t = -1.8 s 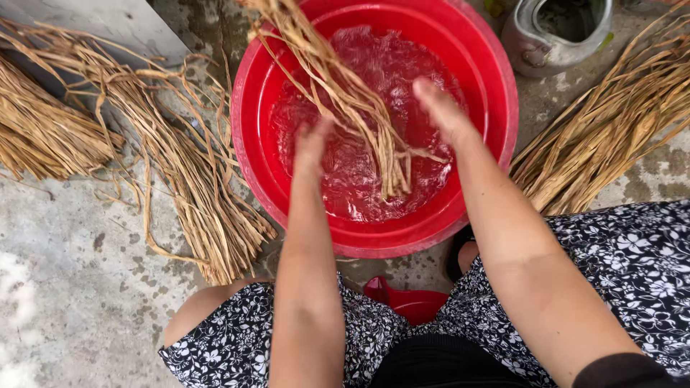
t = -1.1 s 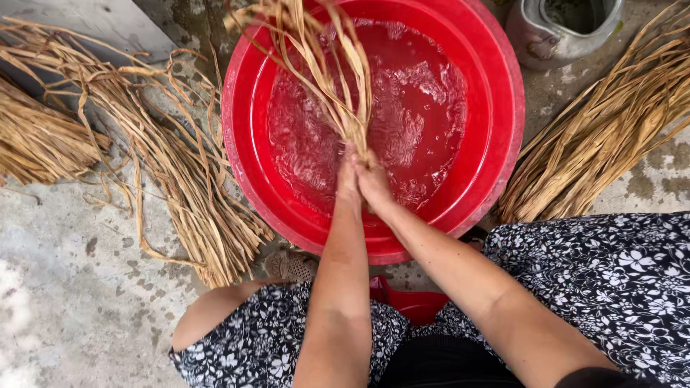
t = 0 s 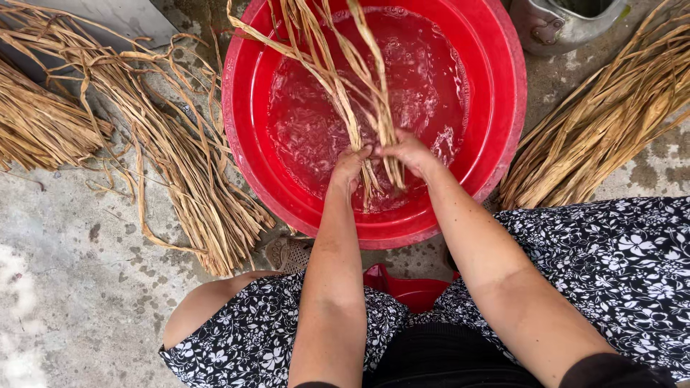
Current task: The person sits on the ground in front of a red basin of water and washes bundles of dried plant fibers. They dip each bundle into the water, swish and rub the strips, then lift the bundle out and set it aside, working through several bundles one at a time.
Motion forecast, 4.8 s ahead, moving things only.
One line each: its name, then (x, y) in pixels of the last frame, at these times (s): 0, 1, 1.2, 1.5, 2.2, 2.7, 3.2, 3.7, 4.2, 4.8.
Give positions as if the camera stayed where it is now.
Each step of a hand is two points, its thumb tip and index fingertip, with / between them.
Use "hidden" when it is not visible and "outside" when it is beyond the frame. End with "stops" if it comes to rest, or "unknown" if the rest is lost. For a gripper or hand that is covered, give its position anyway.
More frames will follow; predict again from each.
bundle of dried plant fibers: (345, 92) (346, 96) (334, 82) (344, 80) (362, 125) (559, 43) (594, 100) (619, 139) (650, 107) hidden
left hand: (374, 140)/(368, 142) (373, 149)/(362, 144) (360, 128)/(369, 140) (358, 136)/(358, 146) (361, 129)/(368, 131) (340, 91)/(351, 88) (326, 110)/(329, 103) (311, 126)/(313, 120) (311, 129)/(314, 120) (153, 179)/(144, 171)
right hand: (372, 148)/(376, 132) (363, 158)/(364, 154) (354, 182)/(357, 167) (410, 107)/(408, 112) (416, 182)/(428, 185) outside outside (532, 179)/(562, 174) (542, 149)/(551, 145) (468, 115)/(451, 75)

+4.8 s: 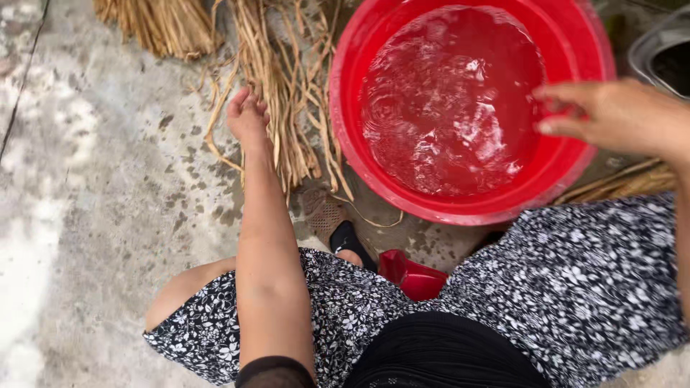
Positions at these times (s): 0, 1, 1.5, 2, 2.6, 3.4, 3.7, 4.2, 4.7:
bundle of dried plant fibers: hidden (299, 72) (275, 83) (260, 70) (191, 12) (431, 27) (463, 74) (463, 74) (439, 62)
left hand: (251, 84)/(246, 75) (314, 115)/(304, 119) (295, 136)/(275, 132) (289, 92)/(288, 103) (222, 60)/(215, 26) (451, 112)/(441, 66) (433, 125)/(409, 108) (397, 116)/(374, 96) (423, 130)/(417, 139)
right hand: (547, 127)/(544, 91) (601, 156)/(596, 128) (582, 146)/(578, 118) (554, 131)/(550, 98) (556, 125)/(557, 90) (564, 131)/(561, 93) (578, 145)/(575, 109) (522, 113)/(540, 111) (452, 140)/(452, 150)

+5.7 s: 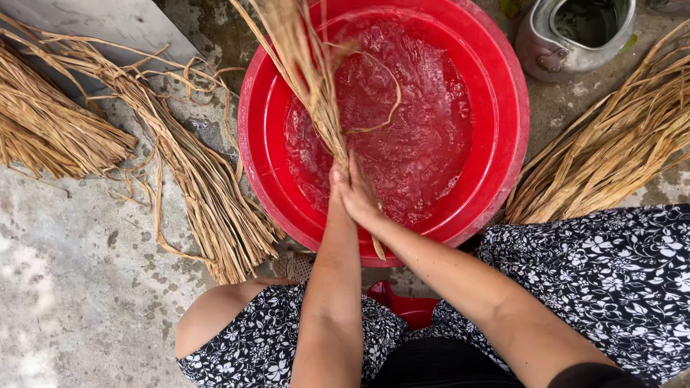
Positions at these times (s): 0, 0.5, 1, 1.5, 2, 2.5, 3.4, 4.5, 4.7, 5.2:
bundle of dried plant fibers: (318, 97) (316, 99) (362, 98) (362, 96) (357, 97) (348, 101) (350, 131) (347, 141) (379, 139) (411, 157)
left hand: (344, 147)/(365, 142) (345, 147)/(366, 137) (391, 163)/(376, 163) (384, 149)/(399, 152) (378, 141)/(394, 147) (372, 165)/(354, 155) (351, 138)/(365, 131) (351, 142)/(367, 140) (388, 140)/(390, 134) (411, 176)/(412, 166)
right hand: (356, 160)/(354, 147) (351, 160)/(346, 162) (401, 139)/(405, 138) (384, 142)/(378, 149) (388, 143)/(382, 143) (401, 118)/(406, 109) (338, 158)/(345, 142) (359, 153)/(349, 148) (388, 134)/(389, 131) (387, 132)/(407, 128)

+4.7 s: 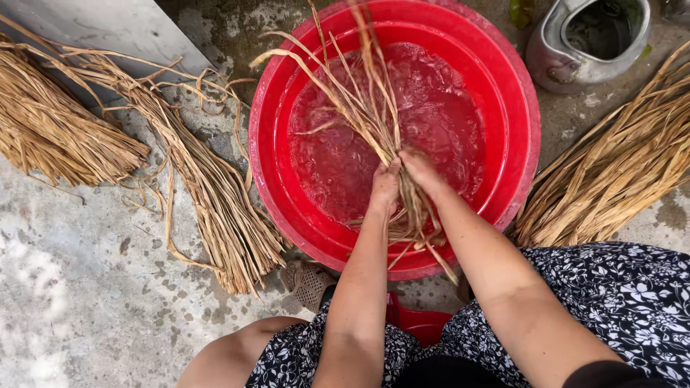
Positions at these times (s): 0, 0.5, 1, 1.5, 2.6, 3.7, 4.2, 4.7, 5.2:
bundle of dried plant fibers: (388, 151) (419, 169) (371, 173) (385, 186) (393, 112) (399, 111) (395, 119) stops
left hand: (397, 151)/(399, 145) (420, 187)/(421, 177) (350, 150)/(365, 135) (368, 159)/(385, 158) (314, 161)/(295, 144) (361, 178)/(365, 179) (351, 163)/(356, 139) unknown
right hand: (397, 145)/(397, 141) (396, 142)/(415, 138) (366, 150)/(369, 135) (364, 162)/(362, 162) (396, 172)/(405, 168) (357, 171)/(356, 168) (373, 152)/(375, 170) (460, 134)/(446, 138) (351, 170)/(337, 181)

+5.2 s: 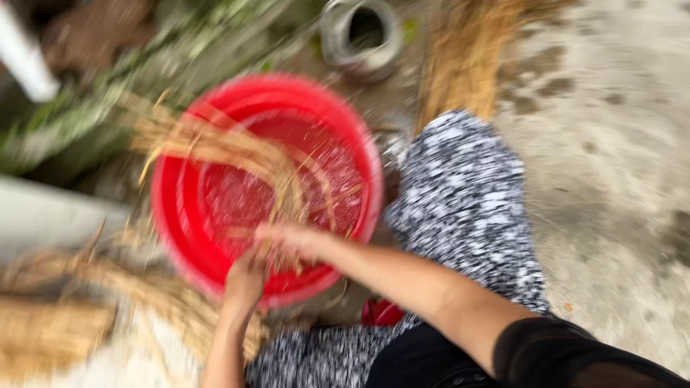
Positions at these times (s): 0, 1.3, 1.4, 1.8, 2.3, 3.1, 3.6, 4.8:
small bunch of dried fiber strips: hidden (121, 283) (96, 269) (191, 234) (251, 209) (76, 299) (223, 221) (192, 258)
left hand: (261, 252)/(260, 245) (136, 293)/(151, 285) (122, 292)/(135, 279) (233, 251)/(247, 242) (272, 232)/(271, 238) (104, 306)/(125, 294) (233, 256)/(243, 255) (191, 307)/(201, 296)
right hand: (257, 223)/(256, 237) (320, 154)/(321, 164) (317, 183)/(323, 185) (313, 185)/(312, 188) (267, 224)/(268, 230) (305, 197)/(309, 199) (325, 202)/(326, 203) (329, 148)/(323, 153)

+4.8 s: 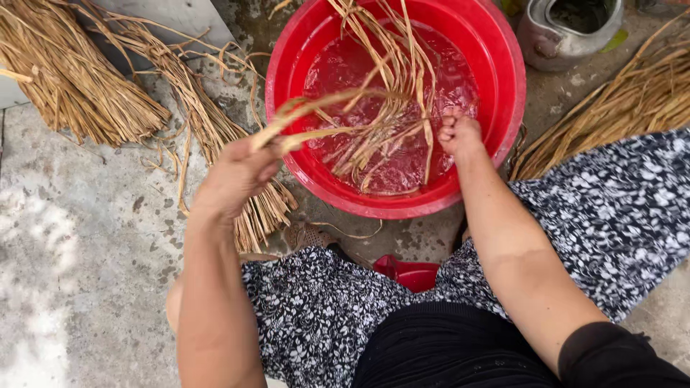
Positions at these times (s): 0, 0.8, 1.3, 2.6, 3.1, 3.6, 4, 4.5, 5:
small bunch of dried fiber strips: (307, 113) (319, 99) (365, 111) (186, 68) (300, 79) (325, 89) (328, 89) (335, 102) (316, 105)
left hand: (280, 155)/(291, 152) (332, 137)/(334, 138) (364, 143)/(366, 152) (196, 101)/(203, 98) (309, 111)/(311, 116) (335, 132)/(335, 123) (336, 129)/(334, 120) (341, 133)/(338, 141) (298, 138)/(301, 145)
right hand: (455, 102)/(447, 103) (391, 149)/(390, 148) (370, 122)/(364, 127) (457, 85)/(456, 93) (401, 126)/(398, 128) (386, 127)/(381, 134) (390, 85)/(378, 93) (351, 120)/(343, 132) (428, 81)/(420, 89)

